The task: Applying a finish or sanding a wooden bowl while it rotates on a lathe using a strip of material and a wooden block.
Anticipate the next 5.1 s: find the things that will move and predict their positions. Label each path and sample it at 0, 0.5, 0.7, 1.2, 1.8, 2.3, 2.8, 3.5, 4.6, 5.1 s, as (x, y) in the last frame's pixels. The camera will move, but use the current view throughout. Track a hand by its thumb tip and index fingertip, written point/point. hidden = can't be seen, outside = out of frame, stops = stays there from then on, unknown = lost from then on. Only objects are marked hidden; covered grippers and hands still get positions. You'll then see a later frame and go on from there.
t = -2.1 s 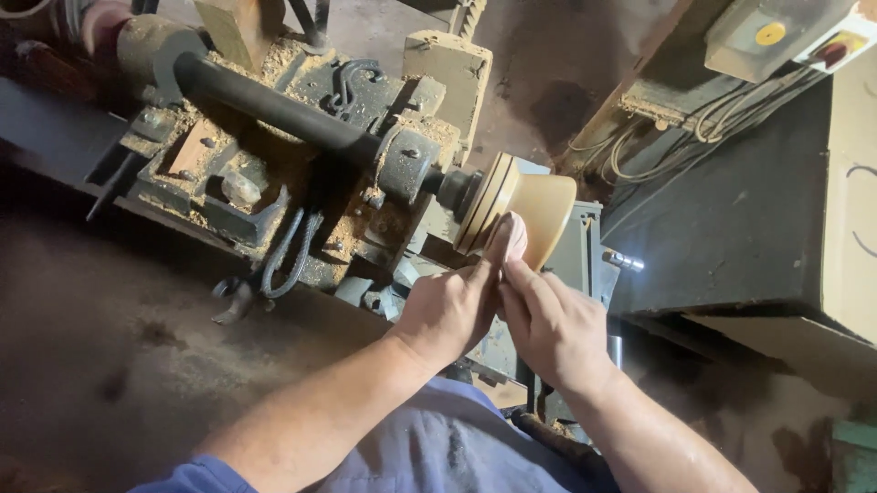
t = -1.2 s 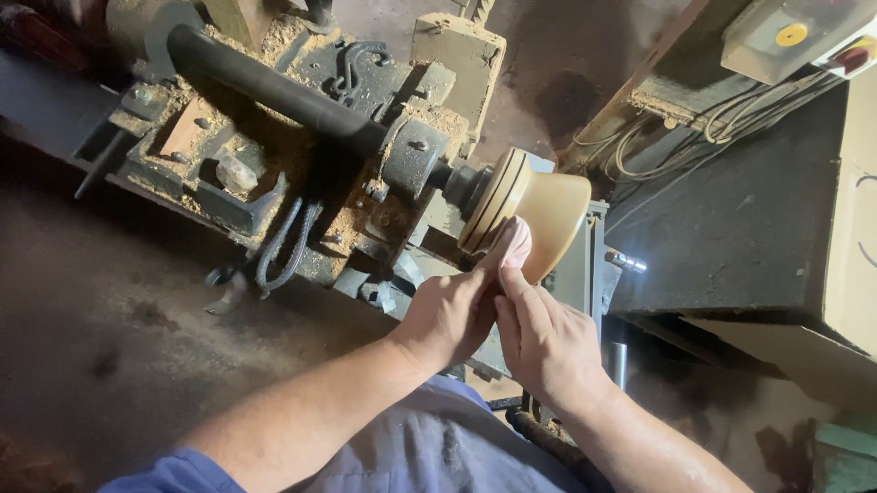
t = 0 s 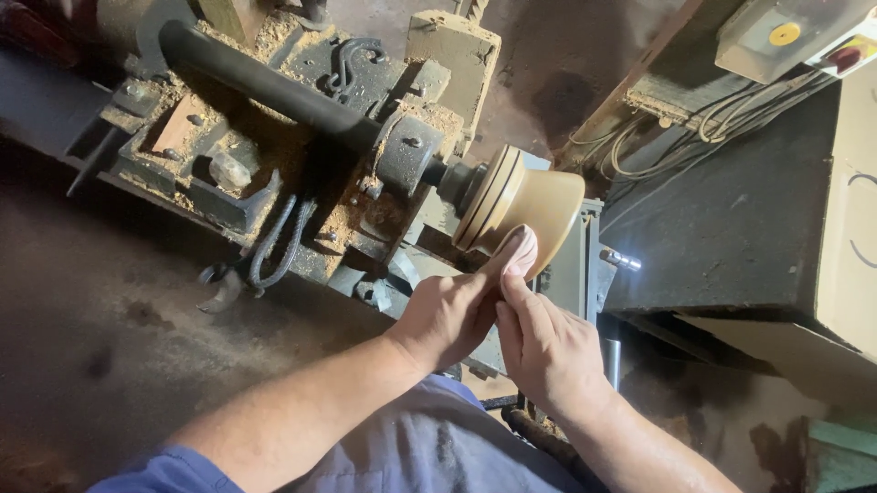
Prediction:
pink cloth strip: (522, 253) (529, 261) (515, 252) (521, 295) (479, 390) (500, 213) (500, 209) (507, 199) stops
left hand: (470, 274)/(531, 253) (457, 279)/(519, 272) (482, 292)/(494, 253) (461, 339)/(490, 311) (432, 417)/(465, 381) (449, 298)/(478, 272) (442, 291)/(481, 257) (443, 284)/(478, 256) (449, 267)/(491, 241) (443, 262)/(491, 239)
right hand: (506, 303)/(505, 275) (514, 311)/(513, 283) (511, 308)/(504, 277) (562, 297)/(555, 291) (525, 423)/(498, 391) (527, 175)/(537, 162) (522, 175)/(521, 163) (523, 169)/(529, 158) (518, 153)/(526, 160) (519, 155)/(528, 163)

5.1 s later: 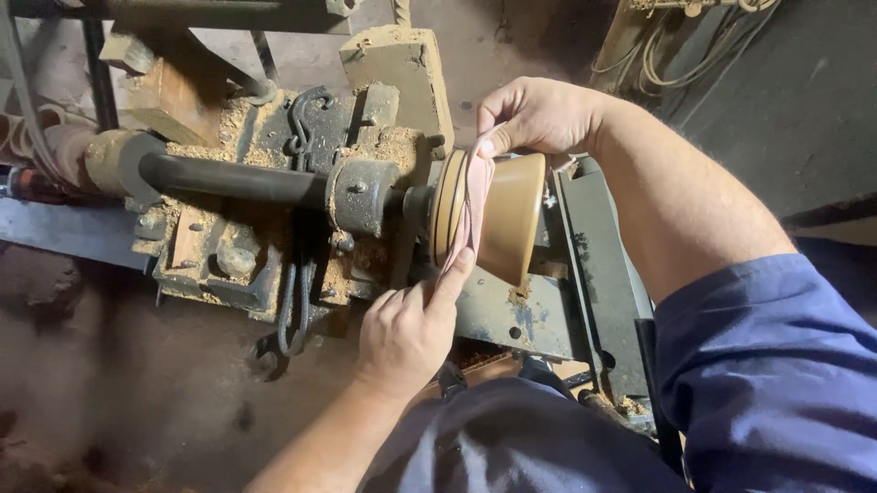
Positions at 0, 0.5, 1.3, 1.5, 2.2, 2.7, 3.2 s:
pink cloth strip: (474, 200) (476, 196) (474, 196) (474, 199) (585, 396) (656, 490) (631, 404)
left hand: (432, 287)/(466, 254) (432, 288)/(469, 242) (430, 291)/(465, 246) (440, 296)/(467, 253) (473, 462)/(516, 421) outside/(585, 483) (567, 421)/(569, 414)
right hand: (476, 151)/(490, 154) (477, 153)/(494, 155) (475, 152)/(489, 153) (478, 153)/(490, 156) (659, 363)/(678, 366) (764, 479)/(784, 478) (666, 404)/(655, 406)

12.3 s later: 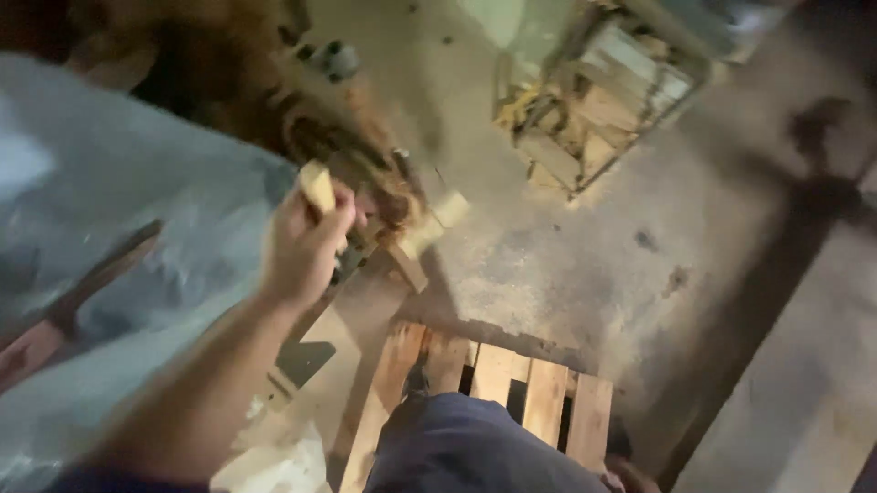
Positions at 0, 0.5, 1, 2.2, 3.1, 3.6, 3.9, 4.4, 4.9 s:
wire with two wooden handles: (319, 192) outside outside outside outside outside outside outside outside
left hand: (352, 208)/(353, 212) (642, 470)/(631, 461) outside outside outside outside outside outside outside

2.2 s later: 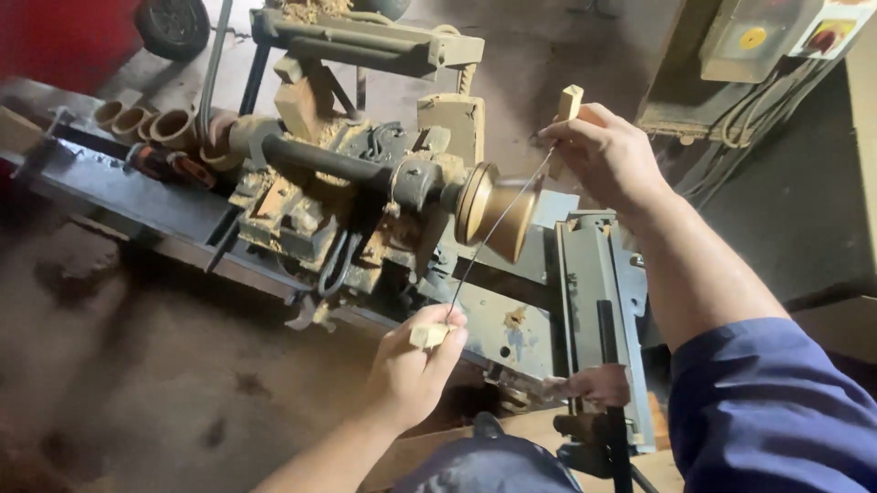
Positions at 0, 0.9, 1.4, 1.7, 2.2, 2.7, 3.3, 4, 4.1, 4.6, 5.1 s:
wire with two wooden handles: (493, 227) (497, 212) (470, 200) (467, 202) (468, 205) (470, 209) (464, 201) (465, 204) (465, 206) (464, 210) (472, 188)
left hand: (458, 330)/(461, 334) (452, 309)/(451, 283) (454, 274)/(451, 266) (457, 274)/(455, 268) (457, 271)/(455, 265) (458, 275)/(456, 266) (448, 272)/(447, 262) (451, 273)/(446, 261) (452, 271)/(448, 259) (451, 270)/(449, 260) (432, 272)/(426, 254)
right hand: (557, 143)/(545, 135) (551, 101)/(543, 91) (506, 127)/(495, 121) (501, 139)/(490, 133) (496, 155)/(489, 144) (491, 165)/(487, 158) (497, 145)/(488, 136) (490, 154)/(480, 146) (487, 162)/(478, 153) (483, 169)/(476, 163) (522, 85)/(510, 84)

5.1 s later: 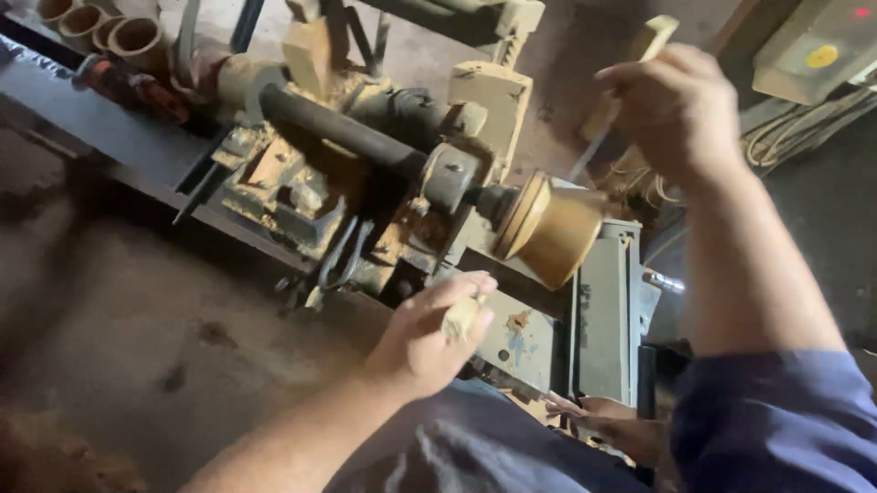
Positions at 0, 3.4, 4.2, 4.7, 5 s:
left hand: (486, 315)/(482, 294) outside outside (321, 433)/(320, 433) (328, 404)/(327, 392)
right hand: (616, 88)/(604, 84) outside outside/(514, 482) (551, 471)/(549, 445) (573, 473)/(527, 423)

